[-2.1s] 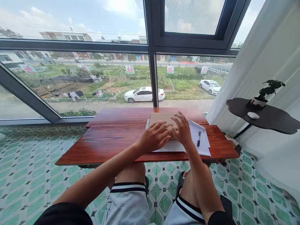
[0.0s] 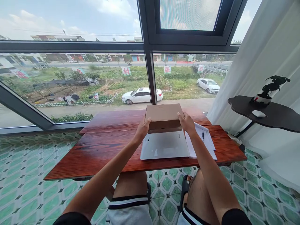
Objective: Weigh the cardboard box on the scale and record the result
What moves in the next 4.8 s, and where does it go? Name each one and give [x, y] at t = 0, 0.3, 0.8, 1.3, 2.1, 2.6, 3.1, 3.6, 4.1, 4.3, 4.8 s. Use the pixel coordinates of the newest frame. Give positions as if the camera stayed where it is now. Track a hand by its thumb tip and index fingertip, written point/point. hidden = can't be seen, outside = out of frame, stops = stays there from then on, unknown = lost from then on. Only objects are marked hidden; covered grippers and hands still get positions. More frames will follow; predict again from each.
brown cardboard box: [164, 117] [165, 113] [165, 108] [166, 109] stops
black pen: [203, 136] [203, 136] [203, 136] [203, 136] [203, 136] [203, 136] [203, 136] [203, 136] [205, 142] [202, 137] [213, 131]
left hand: [150, 118]/[150, 114] [151, 112]/[151, 109] [153, 106]/[154, 104] [155, 108]/[155, 105] [154, 108]/[153, 107] [163, 104]/[163, 96] [201, 147]/[214, 140] [210, 166]/[216, 165] [209, 165]/[214, 163] stops
right hand: [179, 113]/[178, 115] [175, 109]/[178, 111] [174, 105]/[176, 106] [174, 108]/[176, 108] [177, 108]/[178, 108] [192, 115]/[191, 114] [201, 127]/[201, 127] [202, 131]/[200, 132] [204, 131]/[203, 137] [207, 133]/[204, 133] [212, 127]/[217, 131]

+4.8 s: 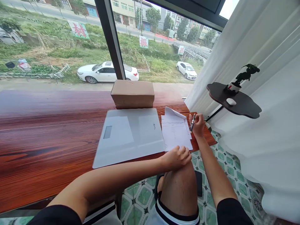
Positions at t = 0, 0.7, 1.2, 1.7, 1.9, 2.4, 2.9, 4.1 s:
black pen: [193, 122] [195, 121] [194, 121] [195, 120] [195, 120] [195, 119] [195, 120] [181, 117]
right hand: [190, 116]/[195, 119] [184, 118]/[187, 123] [184, 118]/[187, 123] [184, 118]/[187, 123] [184, 118]/[188, 123] [185, 118]/[187, 123] [185, 118]/[188, 123] [184, 118]/[186, 116]

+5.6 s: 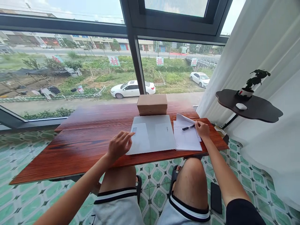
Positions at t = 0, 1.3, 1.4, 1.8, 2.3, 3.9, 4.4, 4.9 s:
brown cardboard box: [152, 104] [152, 104] [152, 104] [152, 104] [152, 104] [152, 104] [153, 104] [151, 98]
left hand: [129, 139]/[134, 134] [124, 140]/[127, 139] [124, 140]/[126, 139] [124, 140]/[126, 138] [124, 140]/[126, 139] [136, 105]/[135, 101] [142, 102]/[143, 102] [138, 100]/[139, 97]
right hand: [196, 122]/[195, 125] [194, 123]/[194, 124] [195, 124]/[194, 124] [194, 126]/[192, 124] [193, 125]/[192, 123] [172, 102]/[172, 101] [166, 102]/[166, 103] [168, 97]/[167, 99]

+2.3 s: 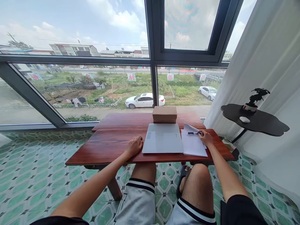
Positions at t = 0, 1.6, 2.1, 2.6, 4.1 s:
brown cardboard box: [165, 114] [165, 114] [165, 114] [165, 109] [166, 127]
left hand: [141, 142]/[141, 142] [152, 114]/[151, 111] [156, 112]/[156, 112] [155, 110]/[155, 108] [151, 129]/[151, 125]
right hand: [200, 135]/[199, 133] [181, 113]/[181, 112] [176, 113]/[176, 113] [178, 108]/[177, 111] [182, 128]/[182, 128]

